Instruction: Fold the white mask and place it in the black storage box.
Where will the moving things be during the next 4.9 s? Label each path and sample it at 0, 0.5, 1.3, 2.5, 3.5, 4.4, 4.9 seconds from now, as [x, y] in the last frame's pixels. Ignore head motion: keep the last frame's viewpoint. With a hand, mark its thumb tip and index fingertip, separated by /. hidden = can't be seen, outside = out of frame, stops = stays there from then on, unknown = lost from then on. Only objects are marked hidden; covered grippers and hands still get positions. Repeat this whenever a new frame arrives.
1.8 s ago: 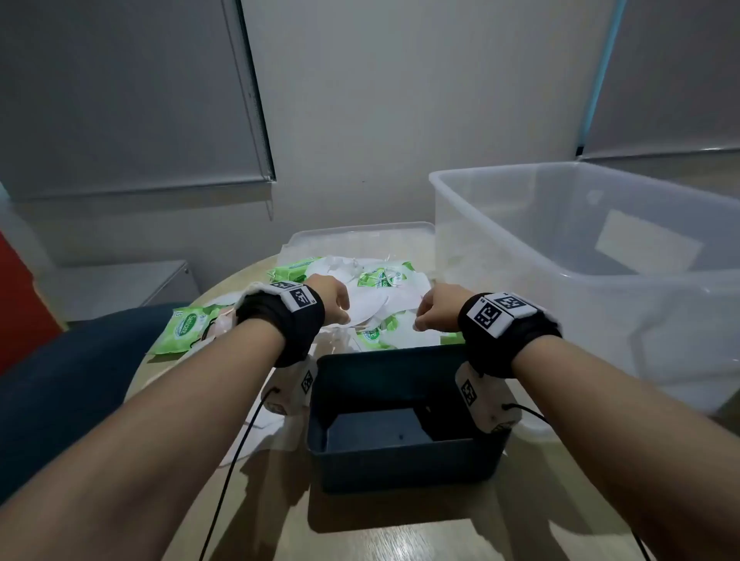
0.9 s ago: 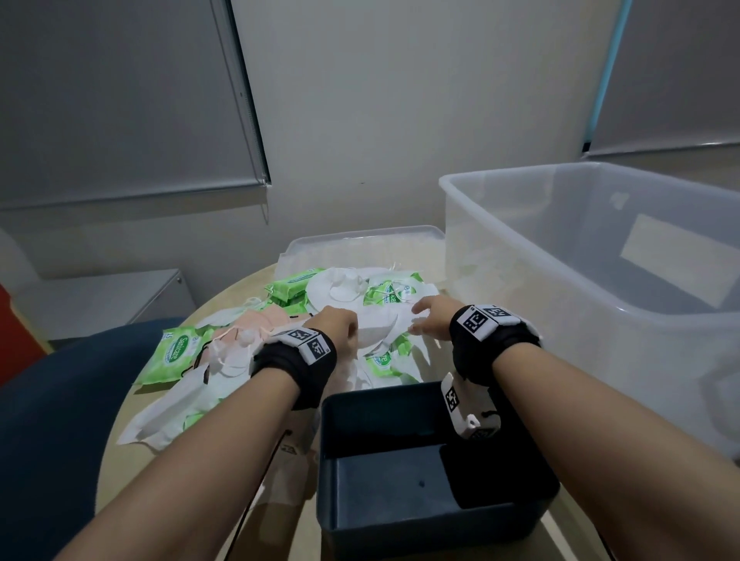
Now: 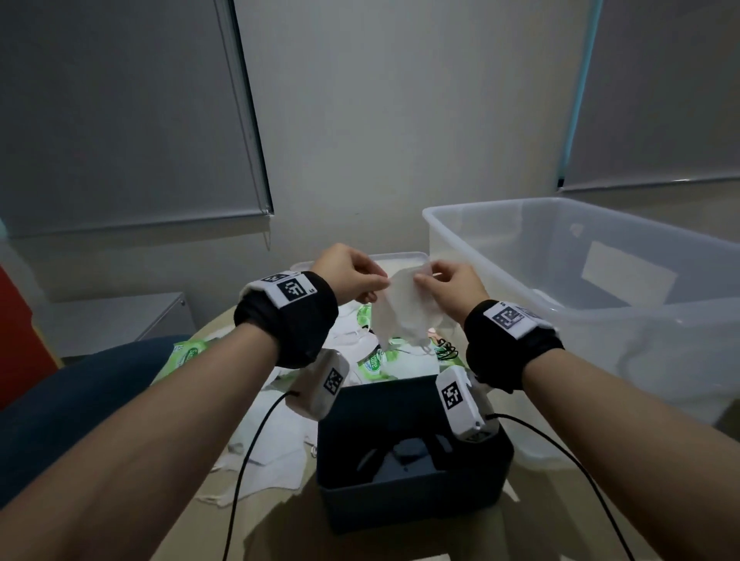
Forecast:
bunch of white face masks: [410, 301] [399, 316] [392, 320] [430, 310] [433, 293] [425, 304] [398, 305]
white face mask: hidden hidden hidden [406, 369] [378, 282] [406, 312] hidden
left hand: [384, 283]/[382, 281] [401, 270]/[397, 268] [397, 274]/[381, 282] [386, 386]/[424, 365] [365, 279]/[366, 275] [388, 315]/[401, 296] [400, 286]/[388, 258]
right hand: [412, 275]/[410, 276] [404, 274]/[395, 267] [414, 304]/[407, 306] [427, 299]/[439, 308] [442, 290]/[444, 294] [429, 297]/[420, 303] [417, 287]/[403, 293]

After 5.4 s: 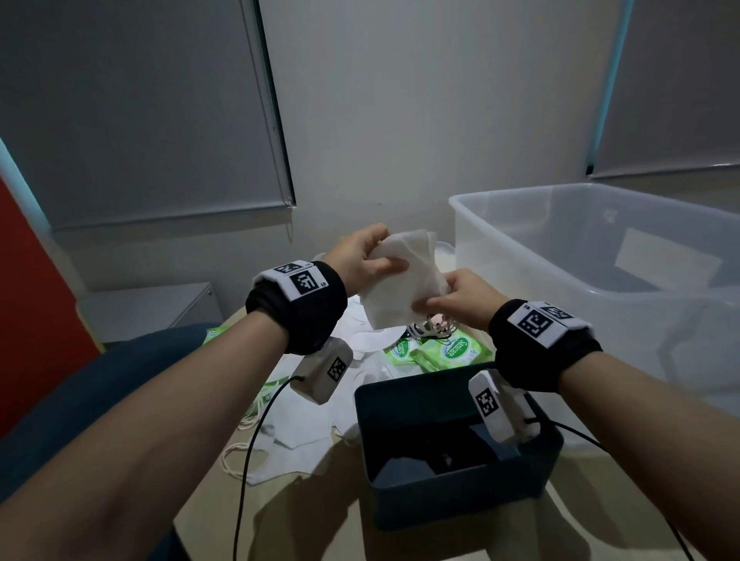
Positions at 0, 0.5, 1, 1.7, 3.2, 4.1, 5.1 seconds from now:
bunch of white face masks: [404, 280] [375, 284] [379, 282] [371, 299] [398, 321] [410, 327] [403, 322]
left hand: [409, 263]/[396, 255] [379, 261]/[377, 258] [375, 250]/[377, 260] [379, 271]/[364, 277] [403, 277]/[401, 267] [409, 298]/[407, 273] [411, 267]/[415, 269]
right hand: [414, 310]/[415, 304] [403, 295]/[401, 292] [400, 284]/[404, 279] [409, 324]/[402, 300] [406, 288]/[401, 286] [418, 293]/[422, 304] [413, 281]/[397, 290]

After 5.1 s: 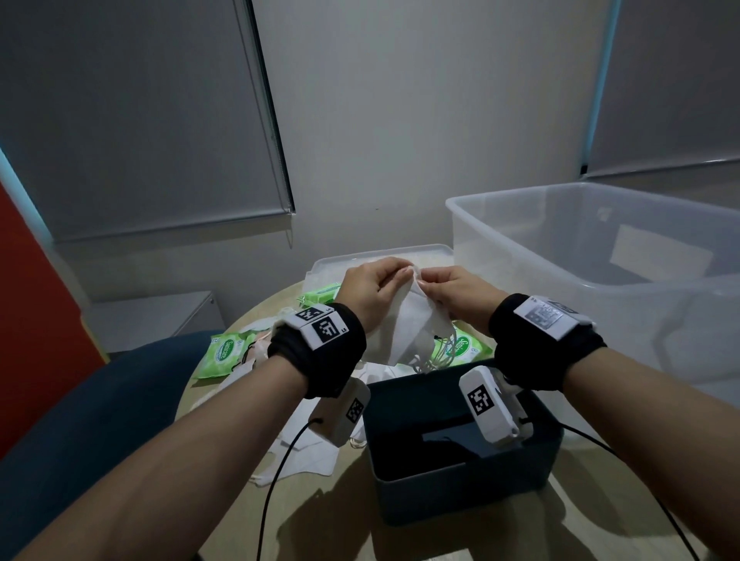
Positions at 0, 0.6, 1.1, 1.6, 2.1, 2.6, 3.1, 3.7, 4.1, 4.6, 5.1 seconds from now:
bunch of white face masks: [405, 322] [387, 328] [374, 303] [353, 302] [363, 297] [359, 295] [364, 303] [384, 325] [401, 336] [403, 329] [414, 338]
white face mask: hidden hidden hidden hidden hidden hidden [314, 426] [314, 426] [315, 427] [322, 354] [385, 349]
left hand: [411, 267]/[415, 270] [396, 264]/[386, 271] [377, 294]/[367, 295] [343, 290]/[337, 290] [353, 285]/[346, 288] [344, 284]/[341, 288] [358, 290]/[350, 295] [331, 386]/[324, 381] [313, 419]/[288, 390] [333, 315]/[324, 316] [408, 305]/[409, 296]
right hand: [414, 281]/[398, 291] [388, 312]/[380, 308] [377, 322]/[373, 310] [391, 344]/[389, 343] [414, 327]/[412, 325] [392, 300]/[401, 291] [390, 317]/[401, 306] [370, 330]/[385, 331] [399, 332]/[399, 329] [411, 323]/[409, 325] [417, 324]/[404, 321]

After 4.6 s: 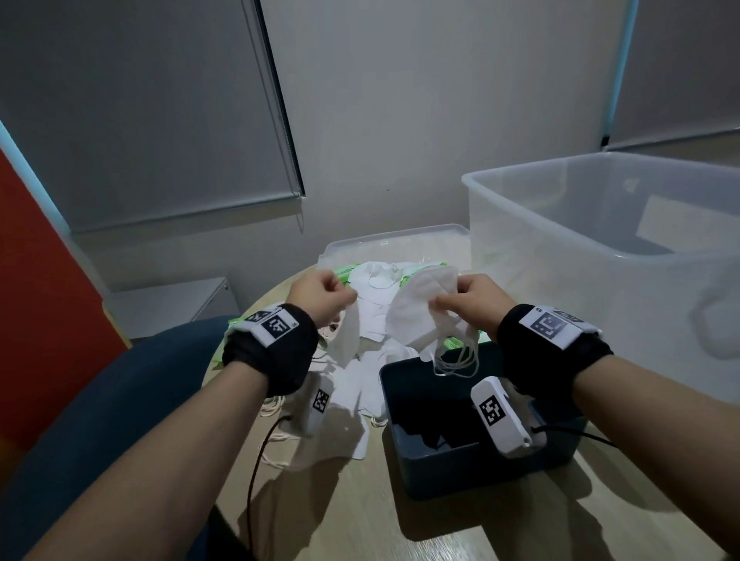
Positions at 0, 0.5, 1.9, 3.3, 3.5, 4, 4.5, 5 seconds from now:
bunch of white face masks: [423, 308] [435, 316] [428, 289] [469, 289] [473, 291] [479, 289] [483, 288] [464, 296]
white face mask: [343, 333] [409, 327] hidden hidden hidden hidden hidden hidden
white face mask: hidden hidden hidden [403, 270] [412, 262] [443, 278] hidden hidden
left hand: [351, 295]/[343, 296] [429, 283]/[430, 274] [434, 258]/[417, 259] [380, 275]/[383, 274] [387, 272]/[391, 266] [415, 268]/[450, 260] [468, 281]/[469, 275] [472, 250]/[457, 252]
right hand: [432, 302]/[430, 303] [439, 302]/[425, 300] [421, 282]/[419, 273] [483, 280]/[483, 281] [490, 287]/[485, 287] [490, 280]/[486, 279] [493, 279]/[486, 277] [472, 281]/[470, 286]

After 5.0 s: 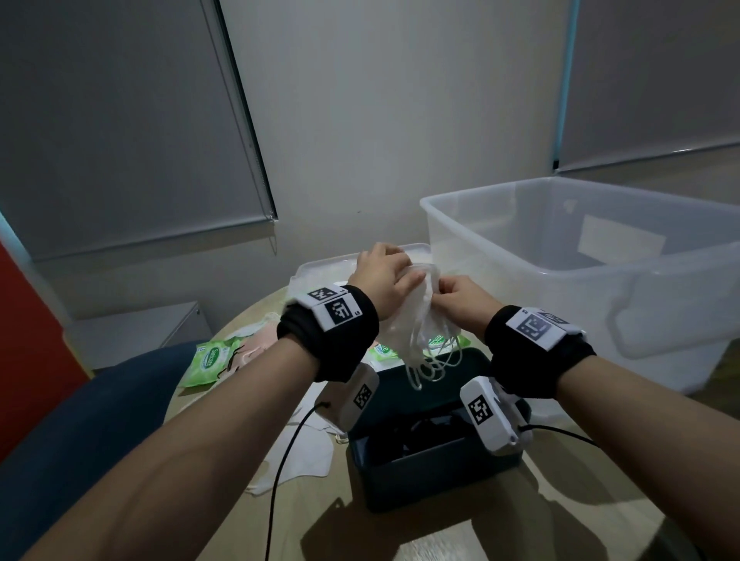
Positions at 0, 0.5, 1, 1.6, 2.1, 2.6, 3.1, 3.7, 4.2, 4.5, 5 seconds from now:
bunch of white face masks: [414, 312] [408, 314] [368, 302] [339, 320] [352, 338] [374, 346] [400, 344] [421, 328] [432, 330] [404, 315] [388, 312]
white face mask: [298, 456] [298, 456] [298, 456] [298, 456] [298, 456] [302, 464] [301, 453] [401, 327] hidden hidden hidden
left hand: [419, 270]/[408, 272] [408, 258]/[398, 248] [374, 249]/[354, 267] [346, 257]/[328, 290] [334, 278]/[327, 310] [312, 461]/[337, 444] [327, 416]/[318, 412] [431, 290]/[427, 288] [432, 283]/[422, 262] [430, 270]/[394, 279] [403, 257]/[384, 283]
right hand: [421, 299]/[417, 303] [413, 299]/[399, 298] [388, 315]/[374, 307] [355, 370]/[350, 357] [336, 349]/[350, 344] [381, 355]/[387, 353] [412, 346]/[419, 343] [441, 323]/[425, 329] [431, 302]/[433, 305] [406, 329]/[401, 327] [381, 308]/[382, 302]

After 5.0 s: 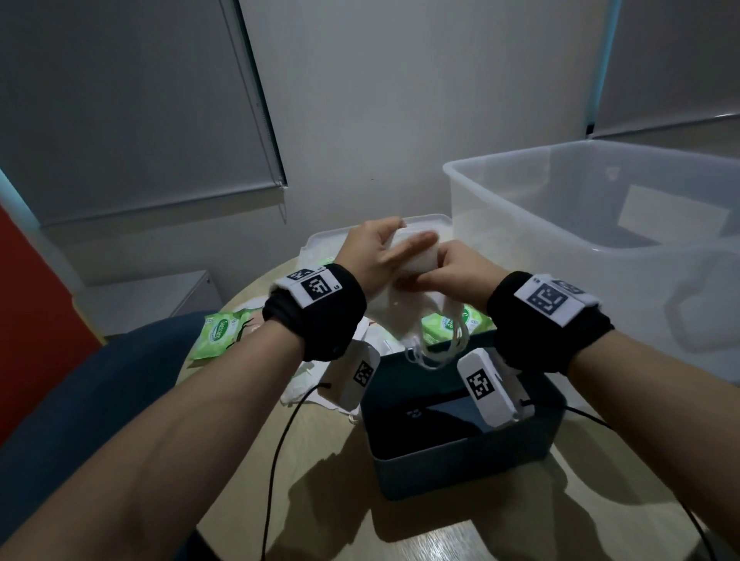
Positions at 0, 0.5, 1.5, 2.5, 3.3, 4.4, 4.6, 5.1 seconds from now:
bunch of white face masks: [409, 289] [419, 297] [432, 290] [472, 299] [475, 319] [480, 347] [462, 340] [486, 356]
white face mask: hidden [347, 320] [366, 281] hidden hidden hidden hidden hidden
left hand: [429, 228]/[406, 257] [352, 343]/[361, 322] [369, 252]/[384, 253] [481, 238]/[473, 235] [489, 314]/[478, 298] [472, 338]/[478, 319] [458, 330]/[469, 312] [479, 348]/[486, 322]
right hand: [401, 285]/[401, 278] [417, 296]/[423, 292] [441, 291]/[435, 288] [497, 284]/[467, 292] [484, 337]/[488, 328] [479, 364]/[528, 356] [486, 354]/[510, 308] [518, 392]/[543, 390]

